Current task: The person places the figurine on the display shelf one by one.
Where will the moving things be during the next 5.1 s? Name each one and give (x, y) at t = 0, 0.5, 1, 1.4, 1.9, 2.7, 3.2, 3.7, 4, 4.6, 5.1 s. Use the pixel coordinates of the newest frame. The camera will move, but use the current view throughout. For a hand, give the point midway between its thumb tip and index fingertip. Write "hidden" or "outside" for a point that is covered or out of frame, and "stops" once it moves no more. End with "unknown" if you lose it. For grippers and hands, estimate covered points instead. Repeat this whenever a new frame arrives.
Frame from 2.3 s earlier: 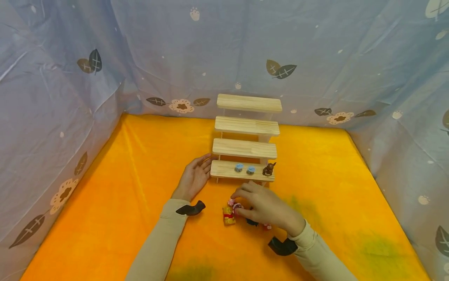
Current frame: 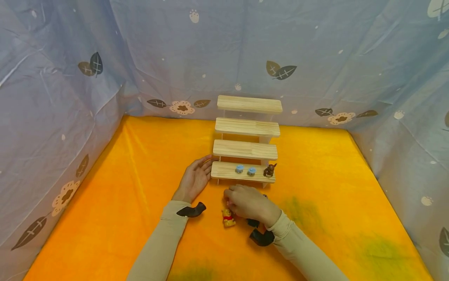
small light-pink figurine: (227, 201) (225, 194) (230, 179) (234, 167) (237, 158) (233, 159) (236, 154) (233, 156) (229, 160) (226, 167) (225, 167)
right hand: (229, 205) (220, 199) (227, 181) (231, 168) (236, 157) (233, 159) (234, 153) (232, 155) (228, 160) (225, 167) (225, 169)

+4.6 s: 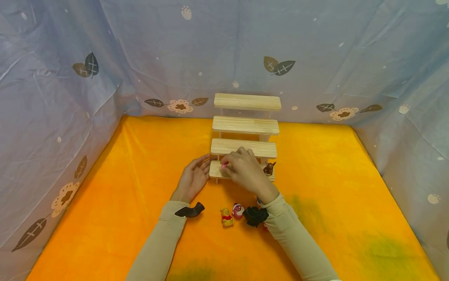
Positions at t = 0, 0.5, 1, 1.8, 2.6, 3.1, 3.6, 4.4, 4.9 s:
left hand: (207, 156) (207, 156) (206, 156) (206, 155) (207, 156) (206, 156) (208, 158) (210, 166) (210, 166)
right hand: (223, 167) (223, 168) (222, 169) (228, 165) (261, 190) (262, 199) stops

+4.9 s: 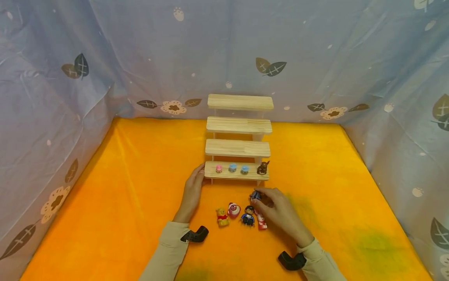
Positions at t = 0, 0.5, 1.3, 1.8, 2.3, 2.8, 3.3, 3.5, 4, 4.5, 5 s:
round figurine with blue pointed hat: (256, 196) (262, 185) (270, 152) (268, 142) (269, 140) (265, 144) (263, 146) stops
right hand: (254, 197) (265, 185) (273, 151) (273, 139) (273, 137) (269, 140) (266, 142) (265, 143) (264, 144) (273, 140) (292, 153)

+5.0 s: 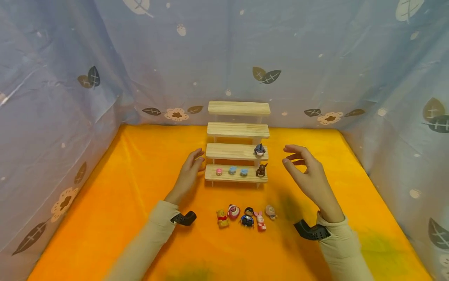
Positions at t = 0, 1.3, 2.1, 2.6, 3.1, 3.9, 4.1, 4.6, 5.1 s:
black-haired toy man in blue top: (248, 217) (248, 217) (248, 217) (248, 218) (250, 218) (248, 216) (248, 215) (255, 206) (260, 195)
left hand: (204, 154) (213, 150) unknown
right hand: (286, 153) (255, 200) (249, 211) (249, 214) (250, 213) (248, 211) (248, 210) (256, 201) (261, 191)

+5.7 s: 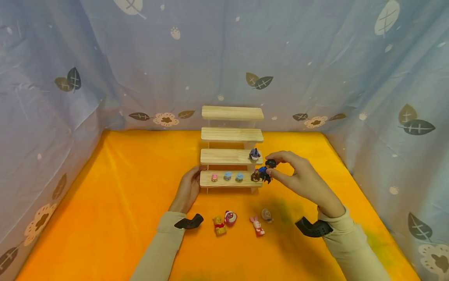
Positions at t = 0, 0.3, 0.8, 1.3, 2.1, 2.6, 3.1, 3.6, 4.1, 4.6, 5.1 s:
black-haired toy man in blue top: (267, 171) (263, 157) (253, 144) (252, 141) (243, 142) (238, 149) stops
right hand: (269, 166) (266, 152) (256, 139) (253, 136) (243, 139) (238, 145) (238, 146) stops

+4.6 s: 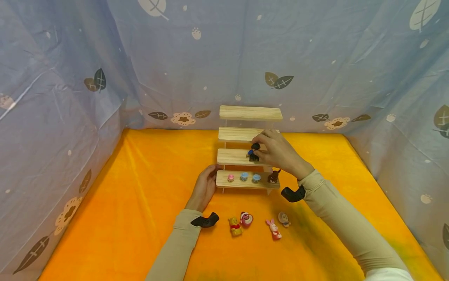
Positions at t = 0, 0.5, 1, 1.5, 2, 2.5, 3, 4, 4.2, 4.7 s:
right hand: (255, 149) (255, 149) (260, 144) (260, 156) (258, 176) (257, 189) (248, 201) (245, 221) (248, 227) (252, 229)

